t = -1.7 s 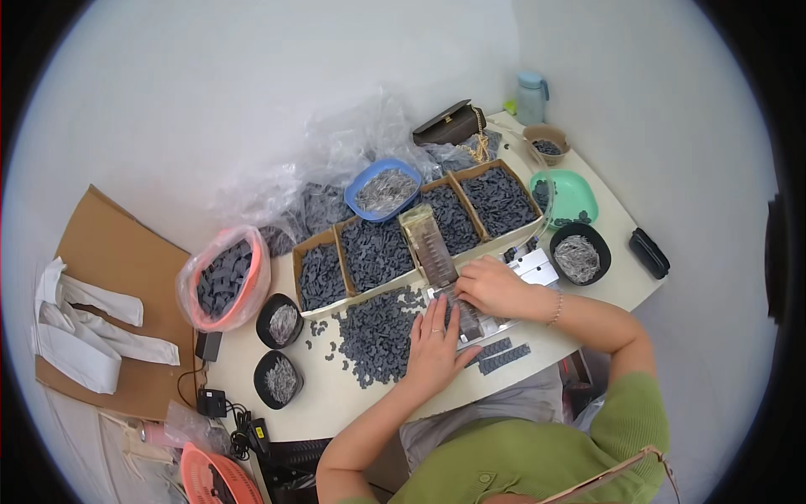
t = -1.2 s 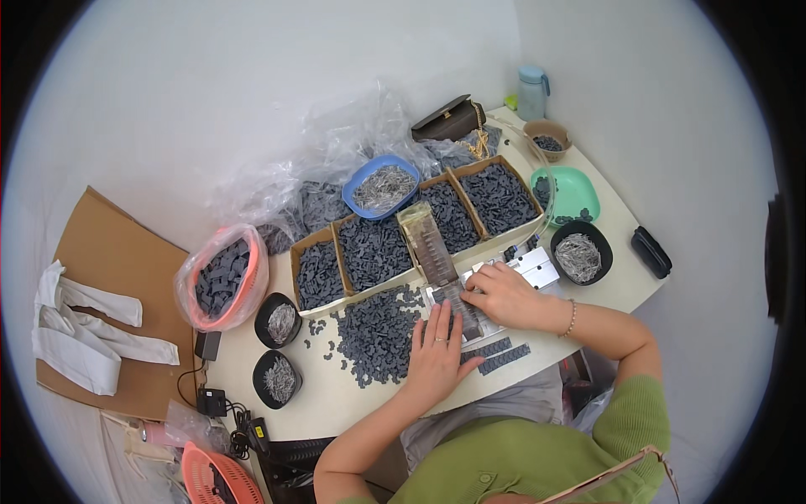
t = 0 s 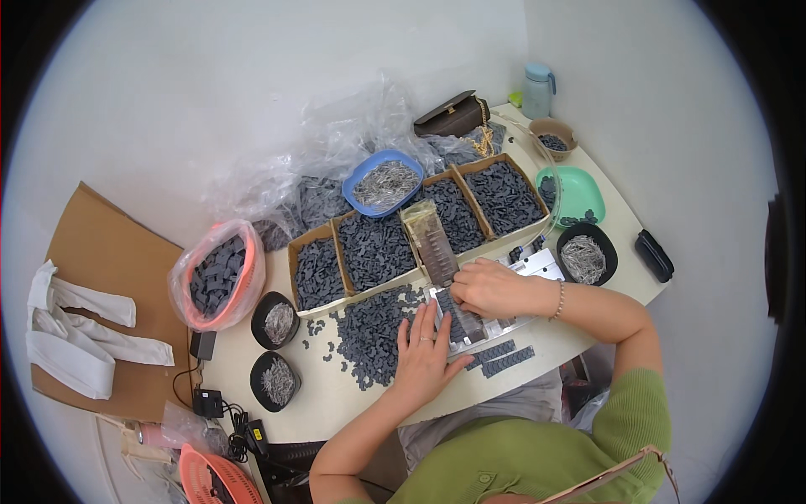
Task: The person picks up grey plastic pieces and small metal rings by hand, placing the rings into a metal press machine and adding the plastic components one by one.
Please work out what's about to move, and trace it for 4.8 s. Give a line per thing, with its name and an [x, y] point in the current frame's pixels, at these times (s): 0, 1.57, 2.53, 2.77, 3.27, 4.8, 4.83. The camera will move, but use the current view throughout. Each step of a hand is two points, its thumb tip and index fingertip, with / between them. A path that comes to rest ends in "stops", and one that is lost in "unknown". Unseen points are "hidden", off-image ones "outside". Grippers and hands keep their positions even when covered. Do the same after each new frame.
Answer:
hinged brown metal press lid: [429, 242] [431, 244] [458, 307] [459, 307] [431, 244] stops
grey plastic link strip: [451, 315] [466, 321] hidden hidden [458, 329] hidden hidden
left hand: [469, 359]/[447, 315] [460, 314]/[457, 301] [393, 335]/[396, 331] [398, 340]/[402, 333] [447, 301]/[454, 291] [322, 279]/[327, 276] [323, 276]/[326, 273]
right hand: [465, 310]/[465, 298] [433, 214]/[423, 190] [483, 369]/[467, 357] [484, 348]/[471, 343] [453, 224]/[442, 191] [490, 225]/[483, 212] [488, 234]/[480, 220]

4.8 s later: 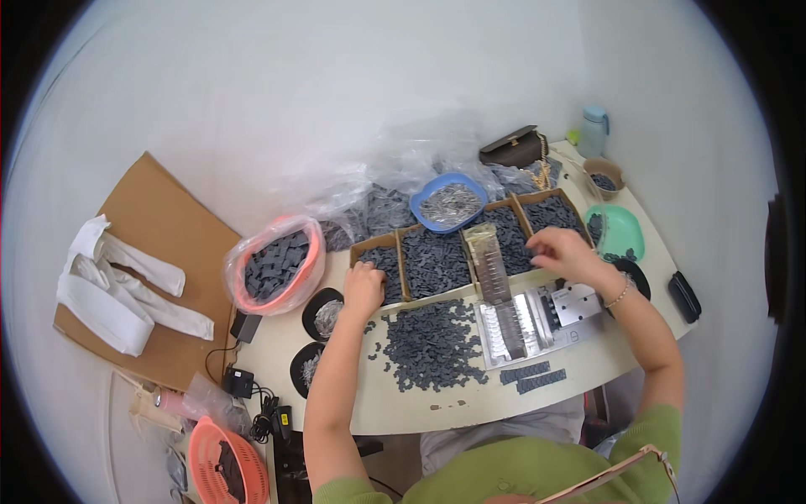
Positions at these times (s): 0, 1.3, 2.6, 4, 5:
left hand: [378, 282]/[382, 280] [436, 278]/[443, 273] [448, 341]/[452, 331] [492, 361]/[501, 338] [485, 321]/[490, 314]
right hand: [538, 261]/[532, 247] [513, 363]/[506, 354] [509, 361]/[503, 348] [475, 319]/[468, 316] [509, 340]/[499, 331]

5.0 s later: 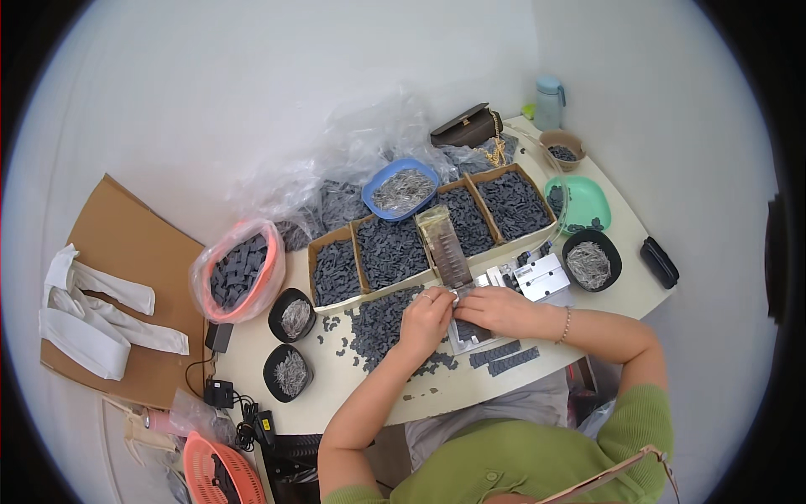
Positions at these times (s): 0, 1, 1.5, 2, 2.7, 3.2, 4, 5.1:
left hand: [449, 305]/[453, 298] [408, 318]/[409, 310] [444, 299]/[446, 293] [432, 329]/[441, 311] [286, 371]/[283, 369] [387, 338]/[384, 339] [472, 352]/[470, 331] [287, 313]/[284, 314]
right hand: [475, 322]/[465, 314] [573, 221]/[572, 216] [576, 190]/[574, 183] [461, 297]/[459, 289] [472, 308]/[467, 297] [582, 266]/[582, 258] [499, 325]/[500, 319] [410, 202]/[408, 196]

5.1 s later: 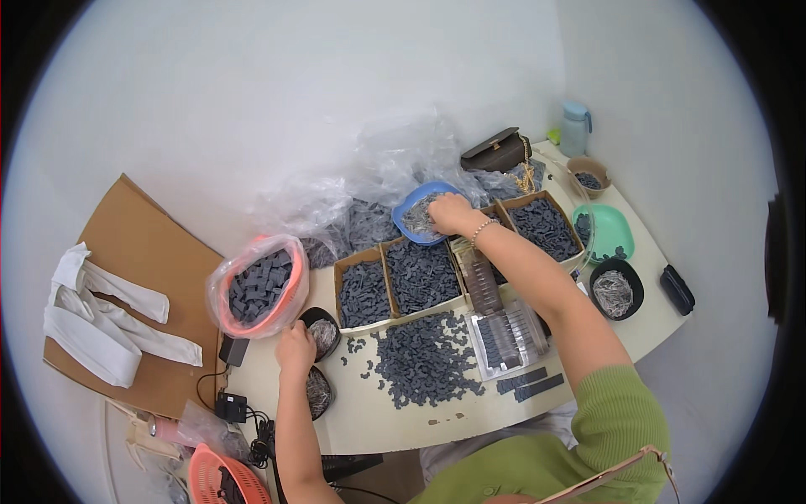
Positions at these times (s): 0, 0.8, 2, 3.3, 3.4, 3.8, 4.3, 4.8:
hinged brown metal press lid: [477, 277] [477, 277] [477, 277] [477, 277] [477, 277] [477, 277] [477, 277] [497, 334]
left hand: [308, 330]/[305, 331] [496, 357]/[498, 347] [507, 368]/[492, 325] [505, 384]/[494, 342] [505, 384]/[495, 342] [499, 389]/[486, 346] [492, 361]/[479, 325] [450, 367]/[447, 346]
right hand: [440, 224]/[437, 217] [483, 277]/[483, 275] [515, 335]/[501, 320] [519, 350]/[503, 328] [516, 344]/[505, 328] [504, 340]/[505, 331] [462, 217]/[462, 202] [515, 386]/[505, 379]

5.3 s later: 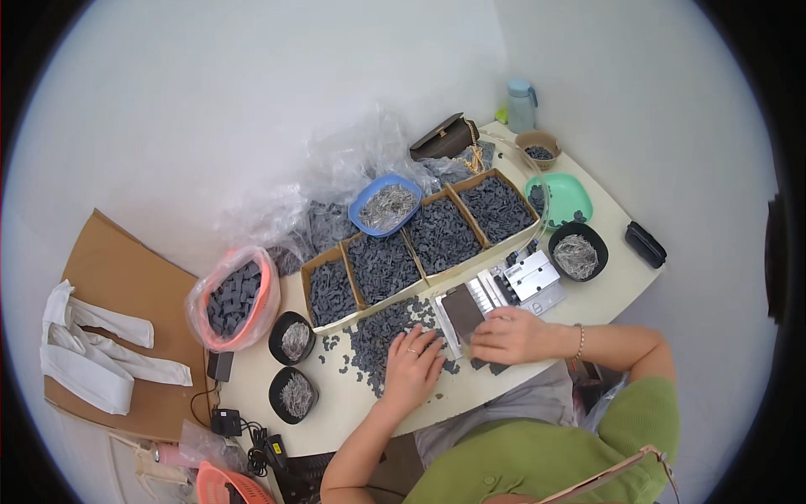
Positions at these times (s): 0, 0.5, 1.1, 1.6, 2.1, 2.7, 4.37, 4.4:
hinged brown metal press lid: [462, 311] [434, 255] stops
grey plastic link strip: [454, 319] [453, 318] [274, 257] hidden hidden hidden hidden hidden
left hand: [441, 358]/[439, 340] [464, 349]/[461, 343] [264, 266]/[261, 263] [337, 288]/[334, 285] [465, 363]/[469, 343] [393, 289]/[400, 279] [463, 352]/[465, 332] [464, 351]/[465, 332]
right hand: [486, 346]/[475, 339] [459, 236]/[448, 219] [502, 221]/[497, 219] [493, 253]/[485, 250] [473, 313]/[465, 311] [480, 357]/[469, 348] [472, 323]/[467, 316] [471, 323]/[466, 317]

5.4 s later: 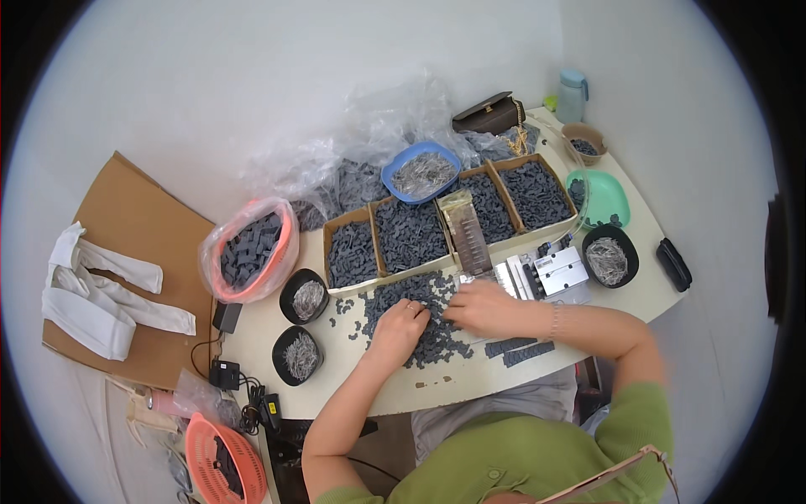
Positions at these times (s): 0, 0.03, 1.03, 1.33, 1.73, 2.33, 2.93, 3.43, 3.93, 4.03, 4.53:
left hand: [419, 326]/[423, 317] [419, 325]/[423, 316] [475, 330]/[483, 306] [463, 336]/[478, 311] [416, 315]/[418, 311] [471, 312]/[479, 296] [417, 299]/[420, 295] [464, 291]/[464, 283] [460, 304]/[468, 285] [463, 299]/[468, 284] [473, 306]/[472, 288]
right hand: [464, 322]/[454, 317] [459, 322]/[450, 317] [478, 289]/[466, 285] [429, 303]/[424, 300] [481, 290]/[480, 286] [528, 274]/[514, 268] [600, 198]/[596, 190] [593, 199]/[593, 195] [493, 278]/[492, 269] [481, 278]/[482, 270] [480, 284]/[480, 278]

